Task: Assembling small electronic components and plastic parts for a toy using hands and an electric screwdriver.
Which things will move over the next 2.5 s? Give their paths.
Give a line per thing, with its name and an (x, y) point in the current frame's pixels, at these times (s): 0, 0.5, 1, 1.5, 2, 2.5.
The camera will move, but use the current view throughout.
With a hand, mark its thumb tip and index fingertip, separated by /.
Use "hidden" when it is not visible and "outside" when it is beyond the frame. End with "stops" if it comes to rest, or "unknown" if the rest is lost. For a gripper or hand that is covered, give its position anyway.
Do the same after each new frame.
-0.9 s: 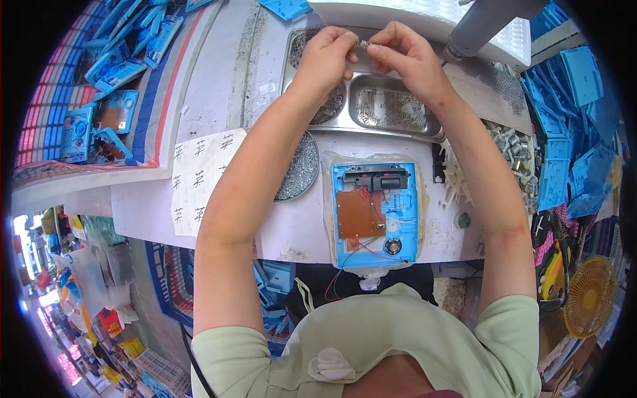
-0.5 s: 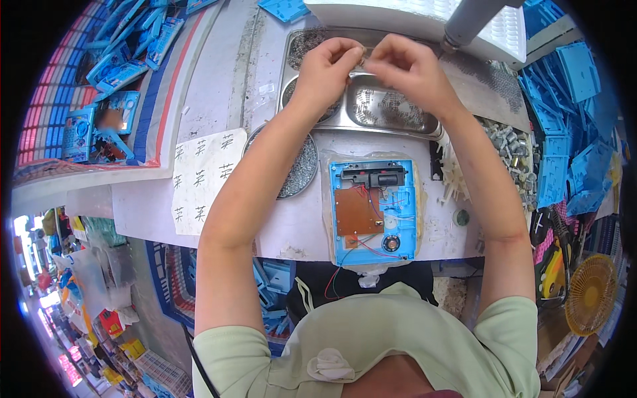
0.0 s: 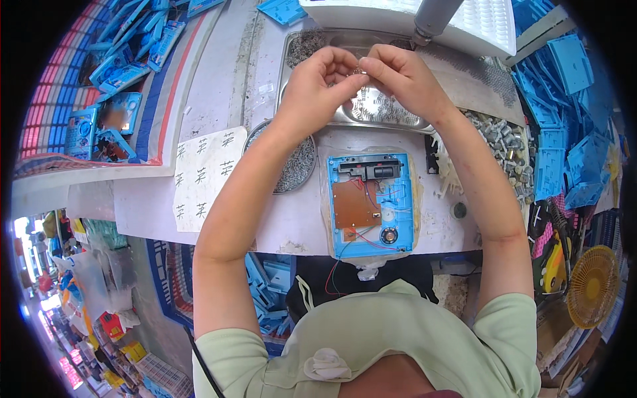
tangled bunch of small metal springs: (360, 73) (370, 76) (365, 86) (362, 82) (368, 83) (385, 91)
left hand: (366, 78)/(358, 68) (368, 83)/(366, 74) (359, 81)/(369, 85) (364, 68)/(368, 74) (369, 79)/(362, 88) (382, 81)/(377, 102)
right hand: (364, 65)/(372, 81) (374, 74)/(381, 89) (378, 77)/(378, 77) (376, 66)/(376, 65) (377, 74)/(394, 96) (396, 86)/(397, 93)

